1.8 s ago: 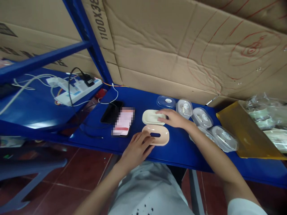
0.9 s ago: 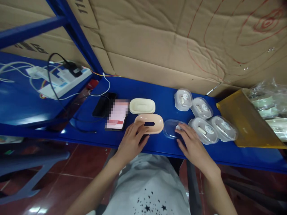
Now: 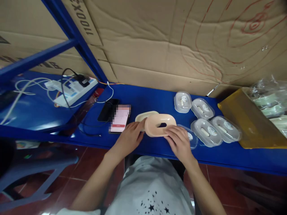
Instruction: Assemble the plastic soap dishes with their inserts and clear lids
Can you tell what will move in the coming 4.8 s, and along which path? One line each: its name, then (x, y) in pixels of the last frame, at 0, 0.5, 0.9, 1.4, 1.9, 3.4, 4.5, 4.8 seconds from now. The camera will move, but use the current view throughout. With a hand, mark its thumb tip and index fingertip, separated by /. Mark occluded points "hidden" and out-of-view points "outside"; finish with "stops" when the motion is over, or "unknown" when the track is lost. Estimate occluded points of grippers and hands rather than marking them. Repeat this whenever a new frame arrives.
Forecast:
peach soap dish insert: (161, 125) (152, 130) (149, 133) (149, 134) (151, 135) (155, 131) (157, 137) (158, 139)
cream soap dish base: (145, 118) (142, 142) hidden hidden hidden hidden hidden hidden
clear plastic lid: (188, 137) (188, 137) (188, 137) (188, 137) (188, 137) (185, 134) (160, 135) (161, 137)
left hand: (142, 132)/(147, 120) (150, 147)/(139, 125) (151, 145)/(146, 129) (150, 146)/(146, 131) (155, 148)/(148, 132) (151, 142)/(154, 130) (153, 148)/(154, 129) (153, 148)/(154, 129)
right hand: (166, 136)/(162, 131) (165, 138)/(154, 133) (162, 140)/(150, 137) (160, 142)/(150, 140) (162, 141)/(153, 139) (168, 144)/(164, 133) (163, 149)/(156, 140) (162, 151)/(154, 142)

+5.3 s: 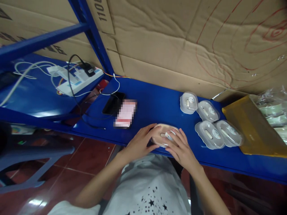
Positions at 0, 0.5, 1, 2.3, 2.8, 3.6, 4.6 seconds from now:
peach soap dish insert: (164, 136) (164, 133) (165, 100) (166, 98) stops
clear plastic lid: (166, 135) (166, 131) (166, 98) (166, 96) stops
gray soap dish insert: (189, 103) (189, 103) (189, 103) (189, 103) (188, 104) (190, 106) (196, 104)
clear plastic lid: (190, 101) (190, 101) (190, 101) (198, 99) (195, 100) (201, 96) (201, 96)
gray soap dish insert: (209, 135) (209, 135) (203, 133) (176, 121) (176, 122) (176, 119) (176, 119)
clear plastic lid: (212, 134) (212, 134) (206, 132) (183, 110) (181, 112) stops
left hand: (158, 145)/(161, 127) (158, 142)/(162, 130) (160, 108)/(161, 97) (174, 121)/(174, 109) (174, 132)/(175, 122) (174, 125)/(176, 121) (175, 126)/(177, 117)
right hand: (167, 148)/(162, 139) (176, 152)/(177, 135) (203, 144)/(207, 133) (195, 106)/(197, 101) (183, 112)/(182, 107) (190, 111)/(189, 107) (200, 108)/(193, 103)

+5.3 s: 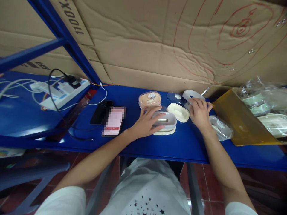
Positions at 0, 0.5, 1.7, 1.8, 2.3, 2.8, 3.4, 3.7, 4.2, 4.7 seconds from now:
clear plastic lid: (151, 98) (150, 95) (135, 92) stops
gray soap dish insert: (193, 97) (203, 95) stops
gray soap dish insert: (198, 109) (198, 109) (189, 109) (188, 110) (188, 109) (188, 107) (189, 104) stops
clear plastic lid: (199, 108) (199, 108) (194, 105) (195, 105) (200, 106) (206, 107) stops
gray soap dish insert: (220, 128) (220, 128) (220, 128) (220, 128) (220, 128) (220, 128) (220, 128) (211, 123) (199, 133) (194, 130)
clear plastic lid: (222, 127) (222, 127) (222, 127) (222, 127) (222, 127) (222, 127) (222, 127) (212, 121) (208, 119) (211, 124)
left hand: (162, 124)/(164, 114) (151, 101)/(148, 92) (153, 105)/(154, 103) (153, 104)/(154, 101) (150, 101)/(154, 97) (163, 114)/(166, 114) (172, 130)/(169, 127) (170, 138)/(171, 127) (170, 132)/(172, 126) (170, 132)/(172, 126)
right hand: (190, 105)/(187, 101) (163, 130)/(160, 119) (192, 106)/(193, 99) (194, 104)/(194, 98) (196, 107)/(192, 103) (184, 112)/(187, 108) (194, 106)/(192, 102) (208, 125)/(213, 115) (207, 123)/(208, 117) (196, 138)/(194, 129)

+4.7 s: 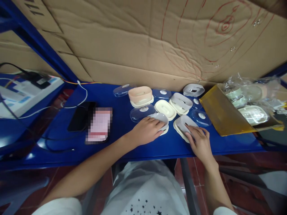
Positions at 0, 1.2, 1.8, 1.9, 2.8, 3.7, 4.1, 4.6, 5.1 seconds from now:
gray soap dish insert: (158, 122) (156, 112) (159, 132) (148, 140) (144, 144) (145, 143) (147, 140) (144, 132) (140, 122)
clear plastic lid: (142, 113) (142, 113) (142, 113) (142, 113) (140, 117) (145, 138) (147, 138) (145, 130) (141, 119)
cream soap dish base: (162, 131) (153, 131) (148, 144) (150, 152) hidden hidden hidden hidden hidden
gray soap dish insert: (186, 126) (203, 109) stops
cream soap dish base: (181, 133) (181, 133) (181, 133) (181, 133) (181, 133) (181, 133) (181, 133) (183, 126) (185, 128)
left hand: (163, 131)/(165, 124) (148, 148)/(150, 143) (140, 153)/(142, 140) (141, 153)/(143, 140) (140, 155)/(140, 149) (143, 155)/(137, 132) (145, 153)/(142, 129) (141, 143)/(141, 129) (138, 131)/(138, 119)
right hand: (188, 134)/(185, 126) (165, 131)/(160, 121) (168, 143)/(161, 138) (161, 150)/(152, 148) (160, 128)/(147, 120) (153, 148)/(148, 141) (151, 151)/(143, 147) (176, 139)/(172, 129) (167, 139)/(165, 126)

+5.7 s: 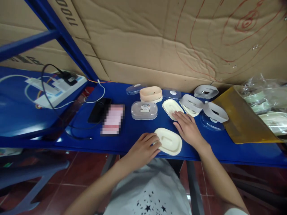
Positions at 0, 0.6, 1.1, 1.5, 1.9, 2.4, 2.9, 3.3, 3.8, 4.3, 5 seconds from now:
cream soap dish base: (173, 109) (163, 134) (175, 117) stops
gray soap dish insert: (216, 112) (216, 112) (216, 112) (209, 113) (164, 138) (162, 139) (163, 139) (163, 139) (162, 138) (157, 133) (159, 134)
clear plastic lid: (212, 123) (212, 123) (212, 123) (212, 123) (212, 123) (212, 123) (212, 123) (212, 123) (212, 123) (215, 123) (197, 133)
cream soap dish base: (168, 141) (161, 139) (162, 136) (160, 140) (157, 149) hidden hidden hidden hidden hidden hidden
left hand: (159, 150)/(162, 147) (155, 143)/(159, 134) (154, 145)/(157, 140) (156, 151)/(158, 142) (157, 152)/(160, 140) (156, 150)/(159, 140) (156, 149)/(160, 139) (156, 149)/(160, 139) (155, 148)/(159, 140) (150, 142)/(153, 138) (152, 144)/(154, 130)
right hand: (175, 125)/(171, 117) (173, 150)/(165, 146) (186, 128)/(183, 121) (205, 125)/(205, 118) (165, 152)/(153, 144) (189, 121)/(184, 115) (193, 112)/(192, 106) (192, 112)/(192, 106) (198, 110)/(194, 108) (196, 110)/(194, 105) (201, 145)/(206, 131)

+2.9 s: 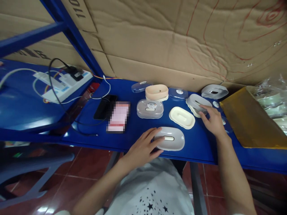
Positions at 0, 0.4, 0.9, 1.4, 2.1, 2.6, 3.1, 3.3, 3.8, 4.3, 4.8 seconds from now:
gray soap dish insert: (169, 139) (169, 139) (169, 138) (163, 132) (165, 134) (166, 136) (165, 135) (164, 134) (164, 134) (156, 130) (156, 122)
clear plastic lid: (225, 125) (225, 125) (225, 125) (227, 125) (206, 135) (167, 134) (164, 132) (164, 133) (165, 132) (157, 128) (156, 120)
left hand: (162, 149)/(166, 139) (162, 149)/(166, 139) (161, 148)/(165, 140) (155, 142)/(159, 137) (158, 143)/(160, 130) (158, 144)/(158, 126) (159, 146)/(162, 129) (160, 145)/(162, 129) (159, 143)/(162, 129) (155, 139)/(153, 127) (154, 130)/(153, 122)
right hand: (200, 113)/(199, 106) (200, 113)/(200, 106) (206, 111)/(202, 108) (203, 111)/(202, 105) (208, 147)/(213, 133) (178, 146)/(172, 134) (169, 146)/(167, 130) (168, 146)/(169, 129) (170, 146)/(173, 128) (178, 133)/(178, 123) (183, 132)/(181, 127)

